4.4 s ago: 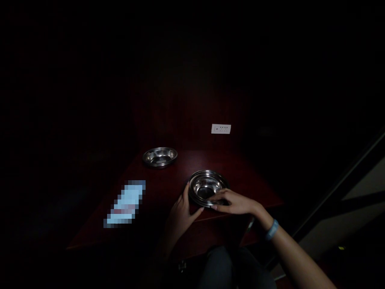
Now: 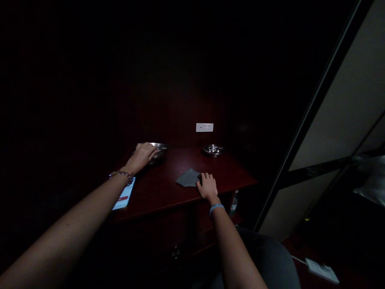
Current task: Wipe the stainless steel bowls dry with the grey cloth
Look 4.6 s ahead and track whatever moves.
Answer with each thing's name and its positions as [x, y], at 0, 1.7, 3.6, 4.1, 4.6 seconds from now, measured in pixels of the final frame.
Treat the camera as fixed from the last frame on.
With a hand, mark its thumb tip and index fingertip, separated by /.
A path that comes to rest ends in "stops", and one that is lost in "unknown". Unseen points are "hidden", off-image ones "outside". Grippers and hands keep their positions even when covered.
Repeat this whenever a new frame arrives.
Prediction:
large stainless steel bowl: [153, 150] [177, 171] [188, 169] [189, 167] [191, 167]
grey cloth: [189, 178] [194, 182] [217, 169] [183, 176] [189, 180]
left hand: [158, 151]/[159, 152] [184, 178]/[184, 178] [175, 169]/[177, 167] [172, 164]/[177, 163] [178, 166]/[182, 165]
right hand: [198, 181]/[199, 178] [189, 188]/[187, 181] [224, 169]/[218, 166] [183, 186]/[178, 175] [185, 187]/[182, 180]

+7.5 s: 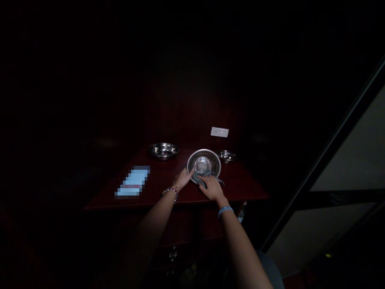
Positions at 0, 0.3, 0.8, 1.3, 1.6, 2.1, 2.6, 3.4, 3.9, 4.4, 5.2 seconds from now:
grey cloth: [203, 177] [203, 177] [203, 178] [203, 178] [207, 174] [209, 175] [209, 175] [210, 174] [212, 176] [209, 175] [213, 174]
left hand: [195, 170]/[194, 166] [194, 170]/[194, 168] [193, 171]/[193, 169] [192, 172]/[193, 170] [194, 172]/[194, 169] [194, 172]/[194, 168] [200, 177]/[192, 168] [192, 169]/[194, 166] [201, 176]/[197, 168] [196, 174]/[197, 171] [197, 171]/[196, 170]

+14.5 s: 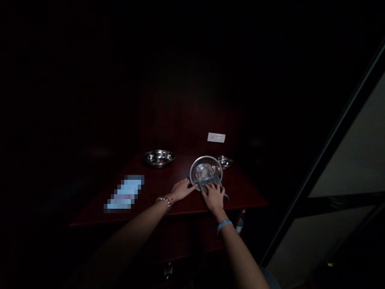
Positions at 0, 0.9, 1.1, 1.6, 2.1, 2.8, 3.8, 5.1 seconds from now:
large stainless steel bowl: [206, 174] [203, 176] [204, 177] [205, 179] [208, 180] [211, 183] [212, 185] [206, 183]
grey cloth: [211, 183] [206, 184] [207, 184] [207, 190] [212, 187] [218, 184] [206, 184] [203, 191]
left hand: [196, 185]/[195, 183] [194, 165]/[196, 165] [194, 165]/[197, 166] [197, 167]/[200, 168] [197, 166]/[202, 168] [201, 173]/[204, 170] [202, 175]/[206, 172] [195, 173]/[198, 167]
right hand: [203, 188]/[202, 187] [201, 189]/[199, 189] [202, 190]/[198, 186] [204, 199]/[200, 192] [208, 192]/[205, 189] [209, 191]/[212, 183] [198, 195]/[198, 184] [202, 201]/[201, 193]

